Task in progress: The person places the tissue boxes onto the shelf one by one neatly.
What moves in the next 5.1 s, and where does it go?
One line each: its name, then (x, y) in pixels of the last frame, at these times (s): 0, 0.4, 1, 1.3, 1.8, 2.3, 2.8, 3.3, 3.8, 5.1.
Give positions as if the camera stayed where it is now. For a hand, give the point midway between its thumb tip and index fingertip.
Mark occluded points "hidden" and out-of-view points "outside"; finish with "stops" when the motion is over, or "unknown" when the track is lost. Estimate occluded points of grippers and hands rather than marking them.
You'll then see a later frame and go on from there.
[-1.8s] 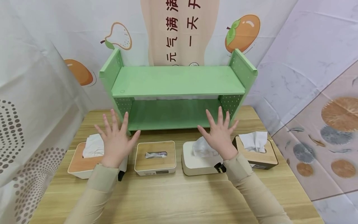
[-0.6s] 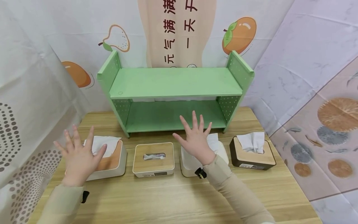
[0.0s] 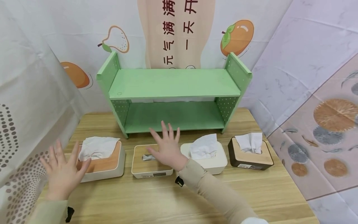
large white tissue box with orange wooden lid: (98, 162) (98, 162) (98, 162) (98, 162) (96, 160) (97, 160) (95, 156) (94, 147) (109, 140) (144, 100)
left hand: (79, 151) (78, 159) (77, 162) (77, 163) (77, 166) (76, 167) (74, 165) (73, 159) (90, 155) (121, 112)
right hand: (146, 139) (126, 155) (110, 168) (105, 169) (106, 165) (107, 166) (105, 163) (106, 155) (118, 150) (160, 110)

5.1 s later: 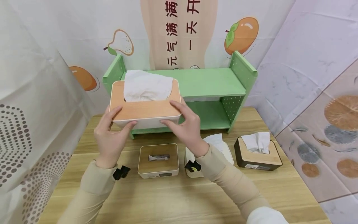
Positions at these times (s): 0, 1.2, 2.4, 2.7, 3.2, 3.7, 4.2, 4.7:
large white tissue box with orange wooden lid: (145, 101) (151, 87) (148, 77) (148, 73) stops
left hand: (126, 114) (133, 92) (132, 72) (133, 69) (132, 66) (131, 63) (131, 70) (142, 105)
right hand: (164, 111) (166, 90) (162, 72) (162, 68) (161, 66) (161, 63) (164, 69) (164, 103)

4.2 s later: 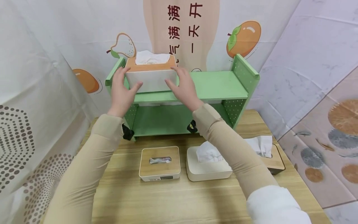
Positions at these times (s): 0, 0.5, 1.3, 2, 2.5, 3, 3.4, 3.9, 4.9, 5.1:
small white tissue box with bamboo lid and label: (160, 164) (160, 164) (160, 164) (160, 164) (160, 163) (160, 163) (160, 163) (159, 163) (155, 150) (157, 144)
left hand: (133, 73) (144, 108) (143, 141) (141, 155) (145, 162) (147, 164) (147, 165) (147, 165) (142, 155) (145, 150)
right hand: (166, 72) (166, 106) (168, 142) (163, 157) (163, 165) (165, 166) (166, 166) (165, 165) (162, 154) (166, 147)

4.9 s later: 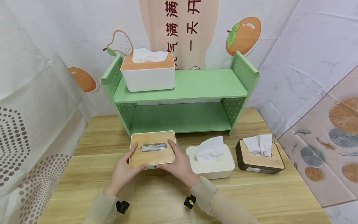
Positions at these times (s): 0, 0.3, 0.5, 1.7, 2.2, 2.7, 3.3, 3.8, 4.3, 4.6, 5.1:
small white tissue box with bamboo lid and label: (153, 150) (155, 144) (160, 137) (200, 100) (207, 92) (207, 92) (206, 91) (207, 86) (207, 82) (207, 80) (207, 77)
left hand: (140, 155) (142, 151) (146, 145) (184, 109) (193, 99) (194, 96) (193, 94) (195, 88) (196, 81) (196, 79) (196, 75)
right hand: (161, 154) (164, 147) (169, 141) (211, 108) (218, 98) (217, 95) (216, 93) (216, 86) (216, 80) (216, 77) (216, 74)

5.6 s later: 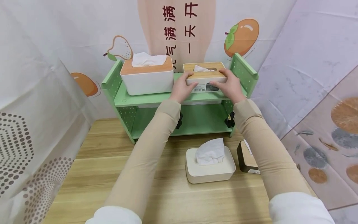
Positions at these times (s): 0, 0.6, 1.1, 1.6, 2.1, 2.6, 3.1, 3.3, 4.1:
left hand: (195, 76) (192, 73) (194, 91) (192, 124) (188, 142) (193, 161) (196, 169) stops
right hand: (215, 74) (216, 73) (221, 91) (221, 124) (225, 142) (223, 157) (221, 165) stops

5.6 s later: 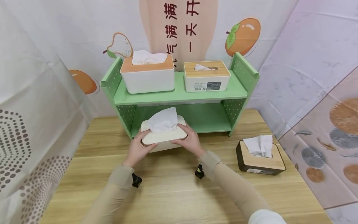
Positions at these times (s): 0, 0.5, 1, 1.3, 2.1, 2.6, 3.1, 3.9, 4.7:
cream tissue box: (164, 133) (162, 132) (159, 127) (158, 124) (157, 123) (156, 121) (155, 117) stops
left hand: (153, 138) (150, 136) (146, 131) (145, 128) (149, 140) (152, 140) (150, 131) unknown
right hand: (173, 134) (170, 132) (168, 128) (168, 126) (168, 138) (167, 141) (164, 134) (164, 129) (184, 142)

